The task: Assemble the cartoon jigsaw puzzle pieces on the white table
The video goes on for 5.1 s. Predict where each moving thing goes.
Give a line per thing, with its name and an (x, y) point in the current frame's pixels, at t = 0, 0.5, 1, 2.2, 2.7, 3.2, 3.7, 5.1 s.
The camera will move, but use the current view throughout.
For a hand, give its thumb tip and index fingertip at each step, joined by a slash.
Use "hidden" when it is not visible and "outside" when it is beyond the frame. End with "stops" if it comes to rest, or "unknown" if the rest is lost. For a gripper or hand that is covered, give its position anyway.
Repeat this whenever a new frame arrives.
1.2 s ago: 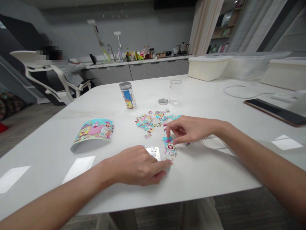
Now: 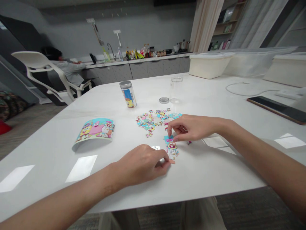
peach puzzle piece: (172, 162) (172, 161) (173, 158) (174, 159) (174, 159) (174, 160) (163, 154) (154, 147)
left hand: (166, 162)/(167, 164) (167, 162)/(169, 162) (168, 161)/(173, 158) (169, 161)/(173, 164) (168, 161)/(170, 164) (168, 161)/(170, 163) (160, 149)/(158, 152) (148, 137)/(144, 137)
right hand: (172, 143)/(171, 138) (172, 143)/(171, 139) (173, 143)/(172, 139) (173, 143)/(173, 140) (173, 143)/(173, 140) (172, 143)/(173, 140) (172, 140)/(172, 138) (196, 144)/(191, 143)

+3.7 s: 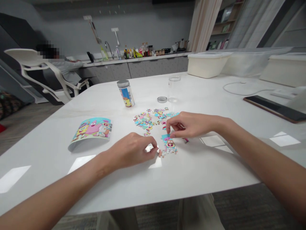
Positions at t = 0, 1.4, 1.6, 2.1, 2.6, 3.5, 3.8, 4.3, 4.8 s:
peach puzzle piece: (160, 153) (151, 146) stops
left hand: (157, 148)/(156, 152) (145, 137)/(142, 136) (130, 128)/(130, 130) (131, 130)/(134, 125) (129, 127)/(130, 122) (138, 116)/(137, 119) (137, 116)/(139, 118) (138, 117)/(140, 118) (143, 116)/(143, 116)
right hand: (170, 139)/(170, 137) (194, 143)/(188, 142) (195, 137)/(191, 138) (191, 138)/(185, 136) (187, 132)/(183, 134) (169, 110)/(165, 112) (169, 112)/(164, 113) stops

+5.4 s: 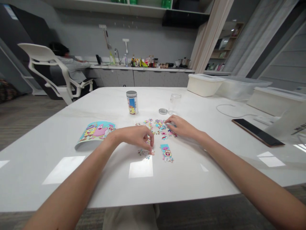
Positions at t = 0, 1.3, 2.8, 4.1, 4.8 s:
white puzzle piece with blue edge: (148, 157) (152, 160) (168, 167) (166, 168) (165, 174)
left hand: (152, 152)/(151, 149) (147, 159)/(148, 159) (154, 169)/(165, 171) (164, 172)/(162, 170) (159, 175)/(163, 177)
right hand: (168, 125)/(164, 124) (163, 130)/(158, 131) (170, 157)/(165, 157) (171, 162)/(164, 157) (171, 162)/(165, 157)

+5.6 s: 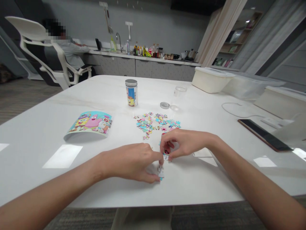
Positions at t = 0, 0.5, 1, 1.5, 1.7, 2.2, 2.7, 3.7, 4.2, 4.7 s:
white puzzle piece with blue edge: (161, 174) (161, 173) (162, 173) (165, 168) (166, 166) stops
left hand: (154, 180)/(161, 170) (154, 179)/(158, 168) (155, 178)/(159, 172) (159, 171)/(161, 164) (160, 169)/(162, 163) (160, 168)/(159, 170) (160, 167)/(155, 172) (154, 158)/(153, 160) (154, 157)/(155, 156) (153, 157)/(155, 156)
right hand: (169, 162)/(164, 157) (169, 155)/(166, 153) (168, 154)/(166, 152) (169, 154)/(167, 152) (170, 157)/(168, 153) (170, 157)/(168, 153) (170, 157)/(168, 154) (167, 122)/(176, 133) (168, 122)/(176, 133) (169, 122)/(178, 132)

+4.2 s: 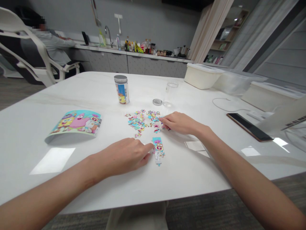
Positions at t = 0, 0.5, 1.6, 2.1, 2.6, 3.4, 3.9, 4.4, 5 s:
left hand: (146, 155)/(148, 153) (146, 154)/(147, 154) (146, 155)/(150, 153) (145, 155)/(148, 153) (144, 156)/(145, 158) (143, 156)/(145, 159) (144, 156)/(145, 160) (134, 137)/(134, 136) (124, 149)/(115, 150)
right hand: (159, 119)/(168, 129) (161, 118)/(171, 128) (171, 128)/(171, 127) (172, 130)/(171, 128) (172, 132)/(173, 129) (172, 133)/(173, 130) (173, 133)/(173, 130) (173, 131)/(175, 130) (173, 129)/(174, 131)

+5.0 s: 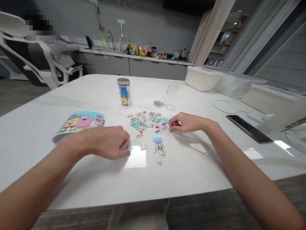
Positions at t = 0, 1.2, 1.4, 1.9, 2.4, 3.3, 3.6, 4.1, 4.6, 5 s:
white patterned puzzle piece: (130, 148) (138, 148) (140, 148) hidden hidden hidden hidden hidden hidden hidden
left hand: (126, 148)/(118, 150) (145, 145)/(131, 147) (139, 139)/(128, 144) (150, 141)/(143, 154) (141, 156)/(144, 160) (152, 163)/(150, 171) (154, 160)/(152, 168) (152, 161)/(149, 169) (154, 161)/(151, 171) (153, 160)/(154, 165)
right hand: (174, 130)/(175, 132) (170, 132)/(173, 135) (170, 133)/(169, 133) (168, 132)/(167, 133) (164, 137)/(164, 139) (162, 155)/(163, 152) (164, 154)/(163, 152) (162, 155)/(164, 152) (161, 154)/(164, 152) (161, 152)/(163, 152)

